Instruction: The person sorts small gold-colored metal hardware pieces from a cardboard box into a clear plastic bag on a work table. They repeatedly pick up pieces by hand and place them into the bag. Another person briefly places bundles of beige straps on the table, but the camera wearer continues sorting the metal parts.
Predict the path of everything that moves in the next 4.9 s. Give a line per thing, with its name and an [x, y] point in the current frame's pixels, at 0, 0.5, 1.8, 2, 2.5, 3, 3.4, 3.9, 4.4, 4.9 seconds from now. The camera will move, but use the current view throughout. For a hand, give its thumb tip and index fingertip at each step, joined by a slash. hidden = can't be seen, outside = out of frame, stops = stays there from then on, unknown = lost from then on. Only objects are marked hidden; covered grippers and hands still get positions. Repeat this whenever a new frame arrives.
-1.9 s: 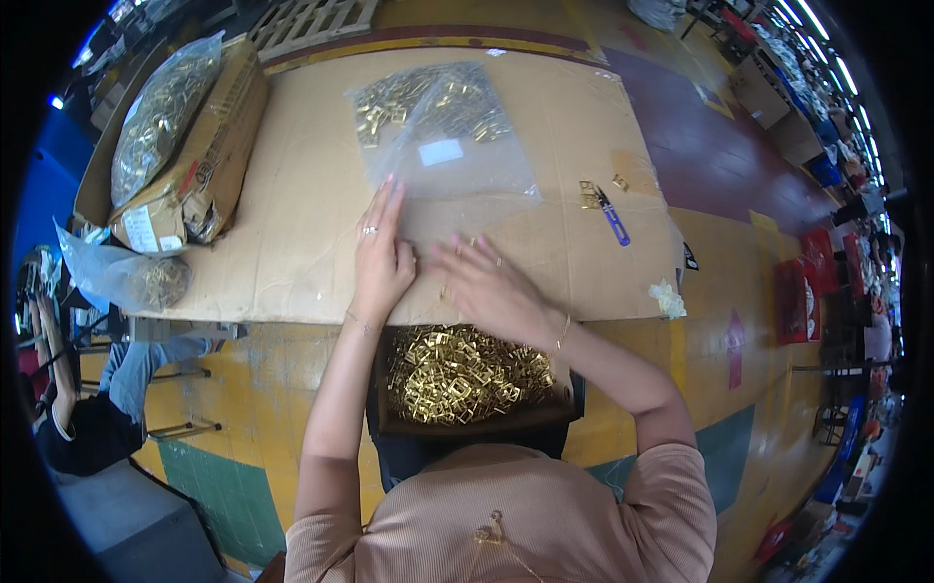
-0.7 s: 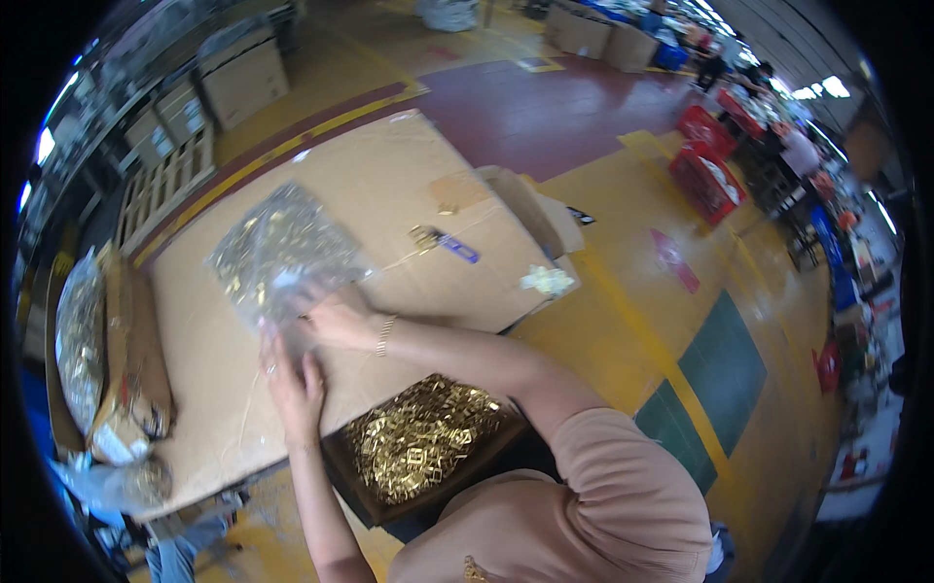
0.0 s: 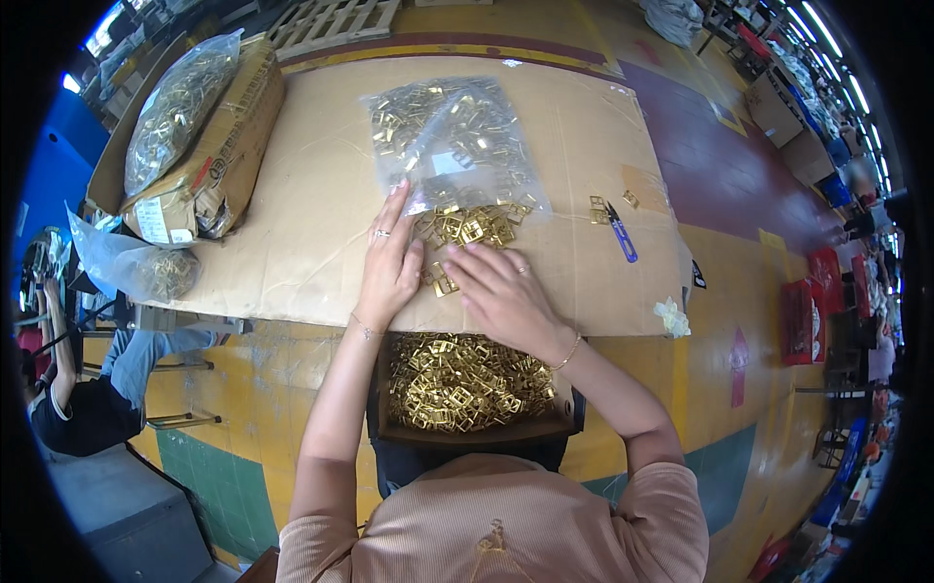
gold metal buckle: hidden hidden [537, 228] [542, 247] [554, 256] [551, 267] [519, 320] hidden hidden hidden
right hand: [464, 301]/[453, 263] [464, 326]/[466, 282] [539, 233]/[538, 214] [547, 251]/[544, 228] [558, 252]/[552, 232] [550, 267]/[541, 249] [522, 324]/[506, 302] [515, 269]/[508, 234] [533, 277]/[528, 252] [538, 245]/[526, 217]

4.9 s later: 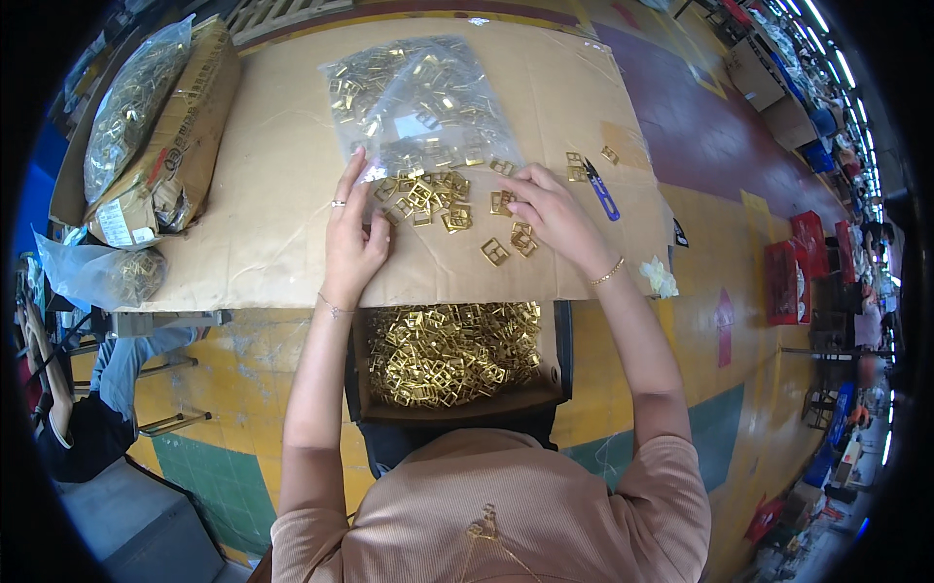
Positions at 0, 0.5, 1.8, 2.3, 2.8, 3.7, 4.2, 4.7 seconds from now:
gold metal buckle: [495, 251] [495, 251] [467, 269] hidden hidden hidden hidden hidden
small bunch of gold buckles: hidden hidden hidden hidden [464, 271] [471, 266] [488, 253] [476, 283]
right hand: [513, 206]/[499, 178] [526, 227]/[530, 216] [461, 282]/[458, 236] [432, 238]/[421, 196] [472, 281]/[467, 245] [470, 264]/[475, 241] [493, 245]/[497, 236] [433, 235]/[442, 217]

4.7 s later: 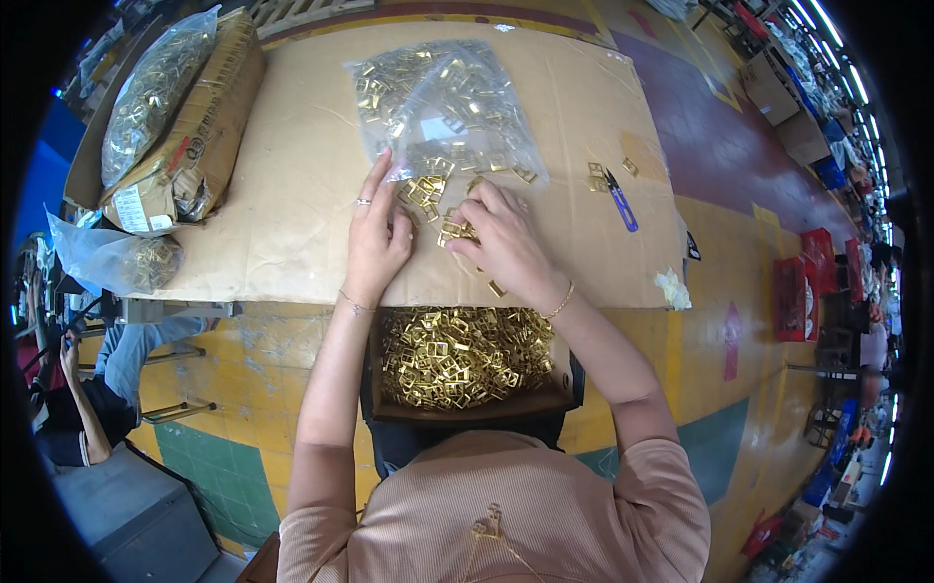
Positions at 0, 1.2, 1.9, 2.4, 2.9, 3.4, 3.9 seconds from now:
gold metal buckle: hidden [481, 191] [482, 189] [603, 180] [595, 169] stops
small bunch of gold buckles: [457, 229] [458, 230] [459, 229] [459, 229] [459, 229] [464, 228] [486, 239]
right hand: [455, 238]/[465, 221] [477, 243]/[471, 212] [488, 201]/[495, 184] [576, 180]/[582, 172] [491, 232]/[488, 200] [458, 231]/[470, 213] [490, 233]/[491, 236]

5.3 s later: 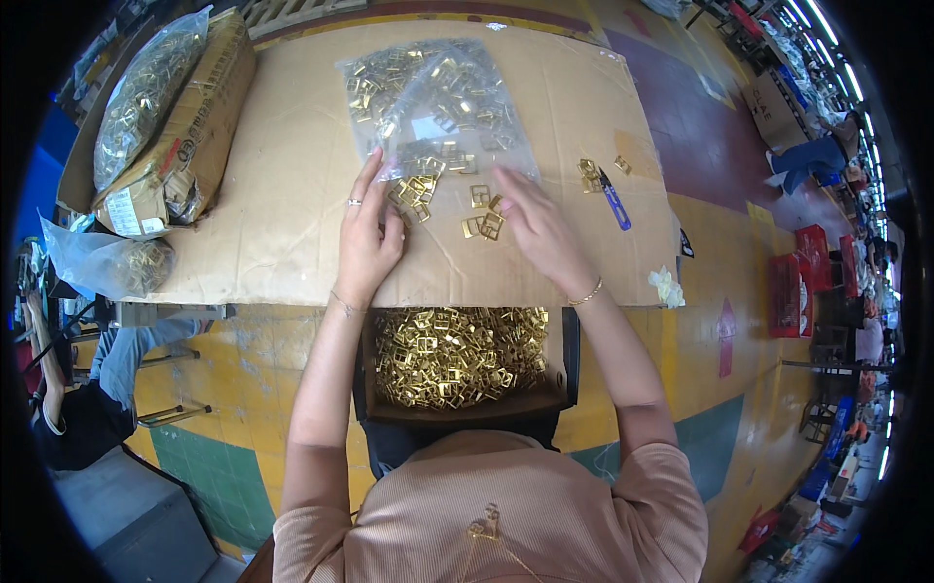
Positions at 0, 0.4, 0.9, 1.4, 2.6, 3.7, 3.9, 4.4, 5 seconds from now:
gold metal buckle: hidden hidden hidden hidden hidden [430, 193] [429, 190] [446, 214] hidden
right hand: [504, 203]/[499, 169] [446, 329]/[431, 292] [475, 190]/[455, 141] [443, 162]/[449, 153] [426, 241]/[413, 212] [469, 248]/[451, 208] [446, 227]/[434, 196] [443, 211]/[447, 191] [455, 298]/[452, 292]

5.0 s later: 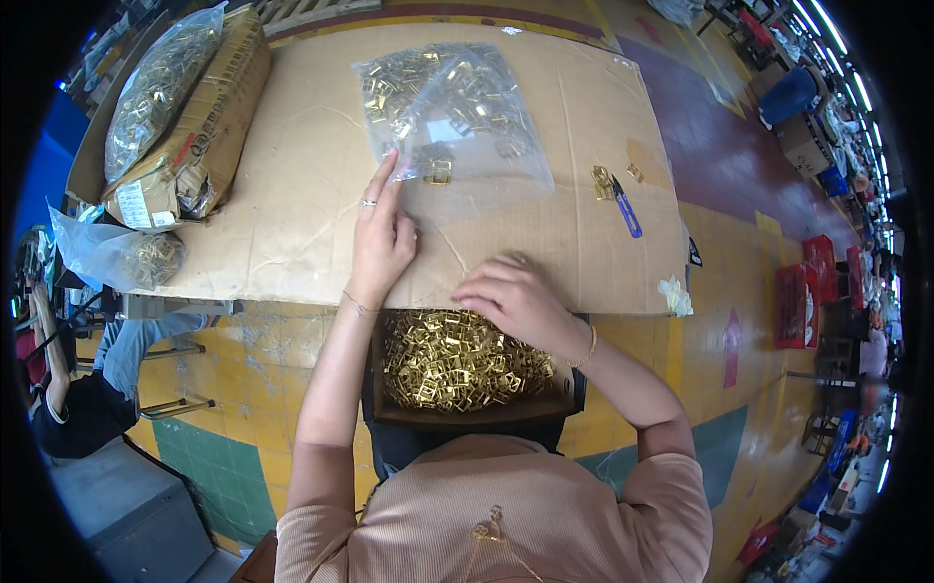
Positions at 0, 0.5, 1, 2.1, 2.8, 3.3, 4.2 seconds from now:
small bunch of gold buckles: hidden [456, 202] [474, 233] [483, 242] hidden hidden hidden
small bunch of gold buckles: hidden hidden hidden hidden hidden [446, 223] [450, 254]
right hand: [467, 302]/[463, 295] [479, 209]/[475, 201] [493, 190]/[488, 186] [498, 222]/[484, 207] [453, 259]/[435, 233] [437, 178]/[423, 159] [452, 230]/[445, 220]

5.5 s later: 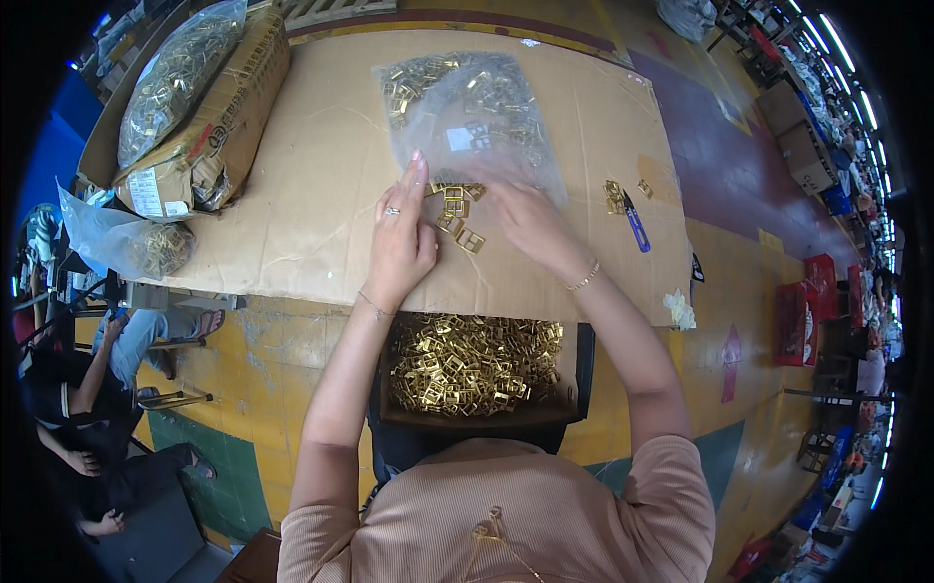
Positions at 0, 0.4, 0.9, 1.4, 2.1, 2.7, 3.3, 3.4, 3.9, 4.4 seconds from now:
small bunch of gold buckles: [460, 230] [465, 244] [468, 250] hidden hidden hidden hidden hidden hidden hidden
gold metal buckle: hidden hidden hidden [474, 191] [474, 191] [474, 190] [471, 191] [471, 191] [473, 211] [478, 213]
right hand: [492, 204]/[468, 175] [490, 234]/[460, 207] [471, 231]/[452, 191] [468, 313]/[456, 285] [533, 219]/[514, 186] [489, 202]/[494, 191] [479, 344]/[469, 304] [482, 316]/[468, 285] [466, 203]/[460, 168] [464, 180]/[460, 161]

